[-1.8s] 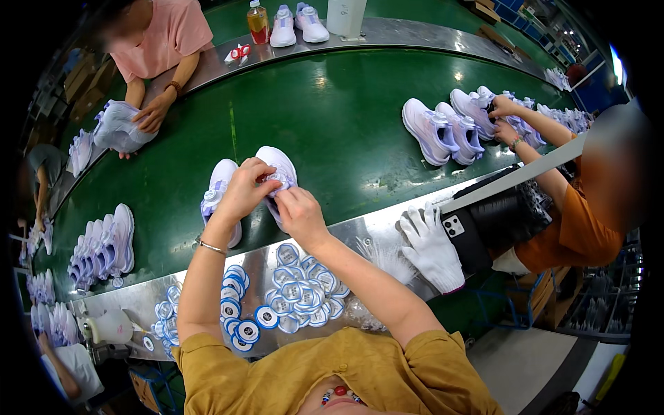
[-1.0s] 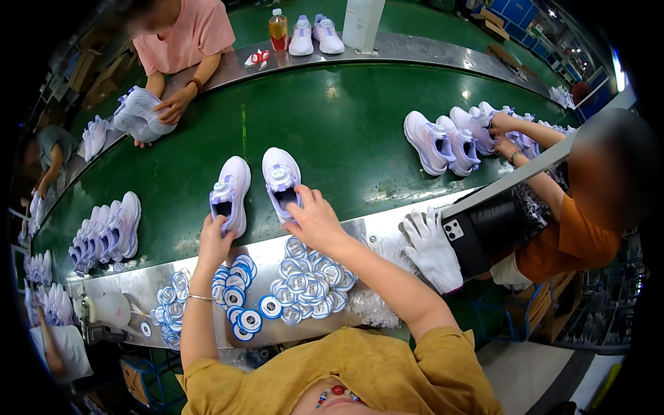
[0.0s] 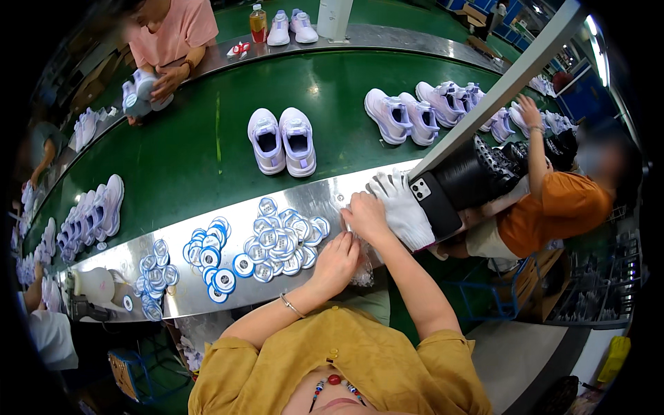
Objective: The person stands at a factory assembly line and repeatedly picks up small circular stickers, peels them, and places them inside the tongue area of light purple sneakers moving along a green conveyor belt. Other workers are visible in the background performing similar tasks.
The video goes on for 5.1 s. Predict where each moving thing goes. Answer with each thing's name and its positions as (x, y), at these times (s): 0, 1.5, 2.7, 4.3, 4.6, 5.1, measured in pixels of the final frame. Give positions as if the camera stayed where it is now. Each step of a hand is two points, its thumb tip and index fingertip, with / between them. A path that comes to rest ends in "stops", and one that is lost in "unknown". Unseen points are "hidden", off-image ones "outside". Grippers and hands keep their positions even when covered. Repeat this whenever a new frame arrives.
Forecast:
round silver tag: hidden hidden (253, 231) (239, 266) hidden hidden
round blue-rimmed tag: hidden hidden hidden hidden (209, 256) (194, 253)
left hand: (358, 258)/(356, 237) (344, 247)/(344, 228) (259, 230)/(257, 230) (228, 259)/(229, 258) (209, 256)/(199, 249) (191, 248)/(191, 248)
right hand: (348, 207)/(355, 204) (365, 174)/(363, 174) (271, 225)/(278, 222) (243, 264)/(243, 264) (232, 255)/(237, 257) (224, 258)/(228, 258)

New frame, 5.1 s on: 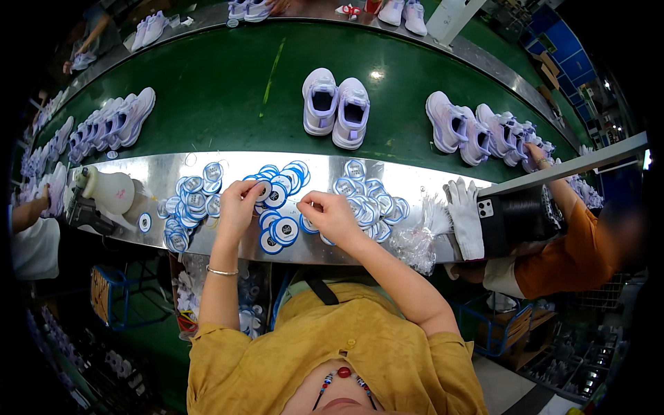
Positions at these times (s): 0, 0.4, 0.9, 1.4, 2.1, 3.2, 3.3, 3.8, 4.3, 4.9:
round blue-rimmed tag: (260, 191) (271, 186) (281, 186) (289, 162) (290, 133) (277, 133) (272, 131) hidden hidden hidden
left hand: (260, 184)/(258, 184) (263, 179)/(270, 181) (274, 175)/(279, 171) (287, 149)/(289, 148) (285, 122)/(286, 124) (261, 118)/(262, 120) (264, 114)/(265, 115) (233, 109)/(236, 109) (230, 115)/(232, 115) (239, 117)/(242, 119)
right hand: (301, 207)/(304, 209) (295, 193)/(299, 195) (294, 181)/(291, 179) (296, 159)/(298, 163) (297, 133)/(301, 137) (286, 129)/(286, 126) (286, 132)/(284, 127) (281, 132)/(279, 134) (257, 128)/(260, 127) (253, 114)/(255, 114)

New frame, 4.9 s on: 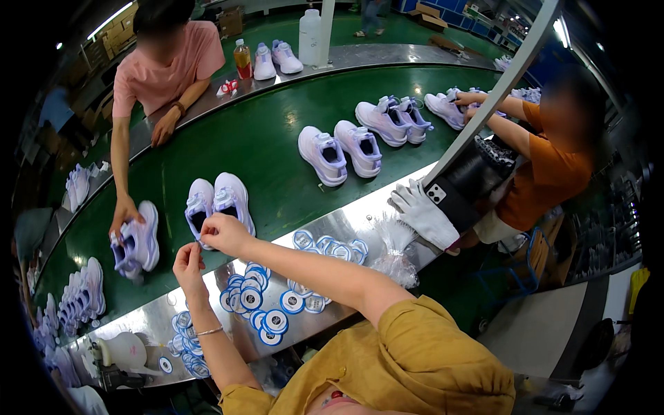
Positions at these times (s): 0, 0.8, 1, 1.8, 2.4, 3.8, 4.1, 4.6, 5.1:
left hand: (195, 244)/(198, 244) (198, 246)/(200, 246) (200, 248)/(201, 249) (185, 252)/(190, 255) (177, 246)/(180, 248) (388, 240)/(390, 223) (320, 252)/(314, 241) (306, 256)/(303, 259) (301, 253)/(304, 256)
right hand: (204, 237)/(206, 236) (201, 238)/(201, 236) (202, 243)/(203, 241) (194, 255)/(192, 253) (184, 247)/(182, 245) (413, 181)/(408, 179) (371, 232)/(369, 231) (339, 246)/(340, 244) (319, 251)/(322, 250)

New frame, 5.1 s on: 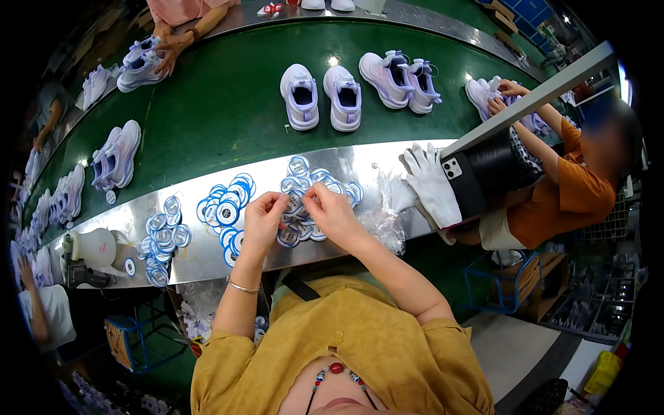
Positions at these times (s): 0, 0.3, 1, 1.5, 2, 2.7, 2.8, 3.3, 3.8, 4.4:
round silver tag: (292, 203) (294, 206) (298, 201) (302, 229) hidden hidden hidden hidden hidden hidden
round blue-rimmed tag: hidden hidden hidden (223, 213) (226, 211) (220, 207) (224, 204) (240, 194) (265, 164) hidden
left hand: (287, 196)/(290, 200) (290, 198)/(291, 203) (287, 199)/(286, 192) (300, 221)/(302, 225) (231, 212)/(220, 207) (219, 202)/(222, 202) (223, 199)/(225, 199) (235, 186)/(240, 184) (266, 156)/(265, 151) (265, 127)/(267, 128)
right hand: (306, 199)/(310, 198) (306, 197)/(311, 198) (322, 185)/(324, 185) (310, 225)/(308, 221) (266, 219)/(272, 218) (243, 208)/(250, 211) (244, 204)/(251, 207) (254, 189)/(257, 190) (274, 163)/(273, 165) (296, 134)/(296, 132)

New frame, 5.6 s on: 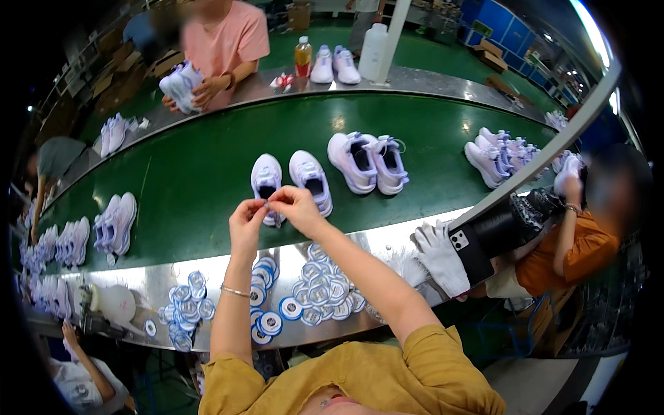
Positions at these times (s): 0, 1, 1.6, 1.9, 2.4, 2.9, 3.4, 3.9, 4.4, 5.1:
light purple sneaker: (353, 162) (353, 162) (353, 162) (344, 158) (385, 184) (357, 194) stops
light purple sneaker: (388, 164) (388, 164) (379, 162) (384, 180) (389, 191) stops
left hand: (265, 208)/(265, 201) (262, 217)/(259, 207) (302, 202)/(304, 189) (354, 186)/(354, 173) (378, 219)/(383, 203) (410, 294)/(412, 273) (324, 291)/(321, 277) (320, 280)/(319, 280) (320, 285)/(321, 286) (256, 285)/(246, 282)
right hand: (271, 205)/(270, 203) (267, 217)/(264, 210) (378, 179)/(377, 173) (396, 199)/(394, 197) (404, 238)/(405, 230) (426, 226)/(428, 220) (394, 260)/(388, 257) (337, 282)/(339, 282) (330, 283)/(331, 281) (304, 299)/(309, 299)

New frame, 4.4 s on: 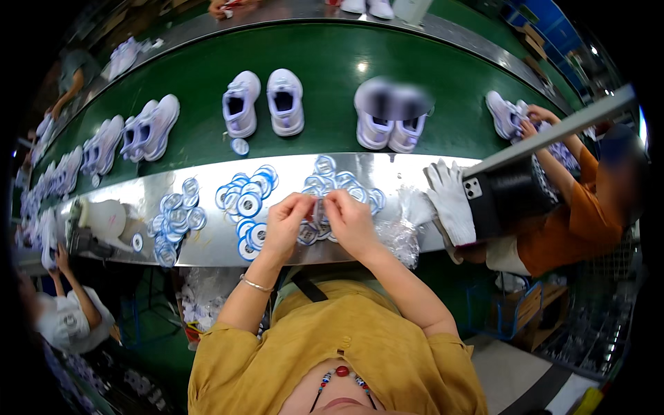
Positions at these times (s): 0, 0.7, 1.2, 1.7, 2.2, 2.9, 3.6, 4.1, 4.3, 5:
round blue-rimmed tag: (249, 204) (250, 203) (243, 204) (261, 191) (309, 182) (342, 152) (347, 146) (350, 144) (345, 143) hidden
left hand: (315, 202)/(317, 204) (247, 199)/(236, 194) (241, 199)/(241, 193) (258, 190)/(262, 189) (297, 176)/(303, 177) (341, 142)/(341, 139) (322, 136)/(322, 135) (340, 135)/(342, 135) (338, 135)/(340, 135) (325, 141)/(331, 121)
right hand: (327, 202)/(328, 200) (296, 218)/(301, 219) (291, 216)/(296, 217) (286, 202)/(291, 205) (318, 179)/(322, 184) (364, 157)/(367, 156) (360, 147)/(357, 141) (361, 132)/(358, 130) (348, 130)/(346, 129) (328, 133)/(332, 134)

